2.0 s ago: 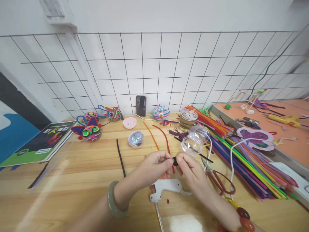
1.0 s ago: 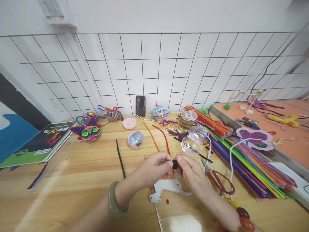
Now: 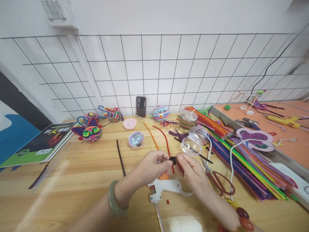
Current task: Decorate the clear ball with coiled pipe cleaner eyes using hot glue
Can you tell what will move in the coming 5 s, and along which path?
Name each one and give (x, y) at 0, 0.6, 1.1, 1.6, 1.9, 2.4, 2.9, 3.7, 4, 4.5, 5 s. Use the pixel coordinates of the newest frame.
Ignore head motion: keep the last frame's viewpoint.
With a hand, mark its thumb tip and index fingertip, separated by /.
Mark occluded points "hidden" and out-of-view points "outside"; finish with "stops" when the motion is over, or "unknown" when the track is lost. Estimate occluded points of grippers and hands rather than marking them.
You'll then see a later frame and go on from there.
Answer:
black pipe cleaner coil: (173, 160) (173, 159) (172, 160) (171, 162) (156, 145) (156, 144) (148, 137) (145, 135) (140, 132) (134, 130) (134, 130)
orange pipe cleaner: (155, 143) (155, 143) (155, 143) (155, 143) (155, 143) (155, 143) (155, 143) (155, 143) (155, 143) (155, 143) (162, 149)
left hand: (176, 163)/(171, 165) (174, 157)/(170, 165) (175, 159)/(169, 163) (175, 160)/(171, 160) (160, 144)/(155, 146) (158, 143)/(156, 144) (151, 136)/(150, 135) (146, 134)/(145, 131) (141, 132)/(142, 129) (135, 129)/(136, 127) (134, 130)/(135, 125)
right hand: (178, 155)/(181, 171) (177, 157)/(178, 168) (178, 156)/(179, 170) (176, 157)/(175, 168) (182, 151)/(177, 157) (173, 158)/(174, 163) (177, 158)/(175, 159) (175, 157)/(173, 158) (174, 157)/(171, 159) (162, 148)/(160, 146) (151, 136)/(152, 133)

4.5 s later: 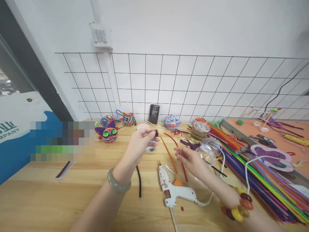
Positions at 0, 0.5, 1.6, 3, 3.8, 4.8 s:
black pipe cleaner coil: (156, 133) (156, 133) (169, 144) (181, 159) stops
orange pipe cleaner: (169, 152) (175, 156) (196, 150) (240, 171) (245, 172) (245, 176)
left hand: (158, 132)/(158, 131) (157, 133)/(156, 129) (170, 143)/(168, 135) (184, 161)/(185, 159) (185, 164)/(188, 158) (185, 159)/(183, 156)
right hand: (177, 154)/(174, 152) (163, 142)/(164, 139) (210, 159)/(205, 156) (198, 163)/(191, 156) (196, 161)/(188, 160) (199, 158)/(191, 157)

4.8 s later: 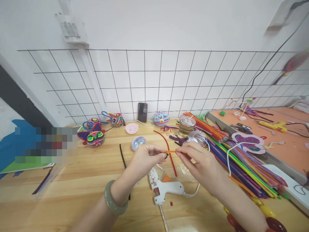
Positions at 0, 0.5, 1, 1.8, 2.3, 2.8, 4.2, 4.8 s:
black pipe cleaner coil: (166, 155) (164, 152) (160, 146) (158, 143) (156, 140) (152, 138) (160, 144) (160, 145)
orange pipe cleaner: (220, 168) (214, 172) (183, 188) (156, 189) (169, 183) (174, 180) (182, 179) (185, 180)
left hand: (169, 156)/(168, 154) (168, 151)/(166, 149) (162, 145)/(160, 143) (159, 142)/(157, 140) (156, 140)/(154, 135) (155, 140)/(152, 136) (163, 144)/(161, 140) (164, 144)/(160, 143)
right hand: (182, 154)/(176, 154) (178, 152)/(173, 152) (168, 148)/(166, 151) (161, 146)/(160, 144) (164, 144)/(161, 139) (166, 144)/(160, 138) (167, 146)/(158, 141) (168, 148)/(159, 143)

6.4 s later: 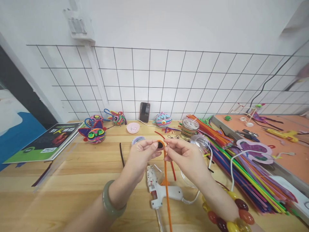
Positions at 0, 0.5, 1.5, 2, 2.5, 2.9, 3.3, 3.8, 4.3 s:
black pipe cleaner coil: (160, 145) (160, 146) (161, 146) (161, 146) (160, 147) (160, 146) (160, 146) (152, 141) (148, 138)
orange pipe cleaner: (167, 190) (152, 190) (138, 191) (137, 188) (145, 168) (137, 189) (136, 192) (146, 162) (160, 149)
left hand: (160, 143)/(161, 142) (161, 143)/(161, 142) (161, 144)/(165, 145) (161, 146)/(163, 145) (161, 146)/(162, 146) (161, 146)/(162, 146) (161, 144)/(161, 147) (152, 139)/(152, 139) (148, 138)/(148, 137)
right hand: (165, 147)/(163, 142) (164, 146)/(161, 142) (163, 146)/(163, 149) (163, 146)/(163, 147) (162, 148)/(161, 147) (161, 149)/(161, 147) (161, 149)/(161, 148) (182, 134)/(185, 132) (191, 131)/(195, 130)

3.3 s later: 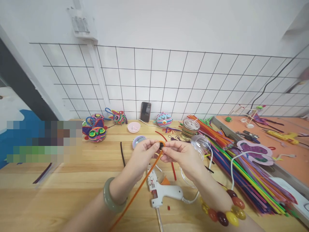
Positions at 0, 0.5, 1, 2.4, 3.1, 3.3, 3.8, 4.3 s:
black pipe cleaner coil: (161, 146) (153, 140) (149, 138) (146, 134) (147, 134) (150, 136) (151, 137) (151, 139)
orange pipe cleaner: (138, 190) (148, 161) (161, 149) (155, 143) (155, 143) (155, 143) (155, 143) hidden
white hot glue gun: (159, 191) (159, 191) (159, 191) (155, 189) (176, 159) (183, 157) (179, 157) (178, 159)
left hand: (163, 143)/(163, 146) (154, 138)/(153, 138) (149, 137)/(149, 137) (148, 136)/(147, 131) (148, 135)/(147, 133) (152, 138)/(150, 137) (153, 139)/(152, 138) (155, 141)/(150, 140)
right hand: (162, 148)/(162, 147) (183, 134)/(186, 132) (192, 131)/(196, 130) (171, 192)/(161, 187) (173, 168)/(172, 168) (177, 168)/(177, 179) (176, 167)/(174, 180) (175, 169)/(173, 184)

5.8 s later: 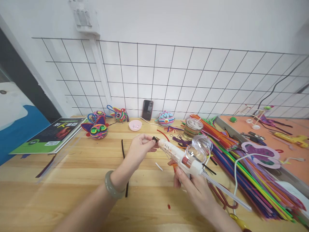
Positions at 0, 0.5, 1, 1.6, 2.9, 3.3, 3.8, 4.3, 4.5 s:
right hand: (178, 169)/(177, 184) (178, 169)/(178, 183) (178, 168)/(178, 183) (176, 169)/(175, 175) (177, 169)/(175, 173) (177, 170)/(175, 174) (178, 170)/(176, 177) stops

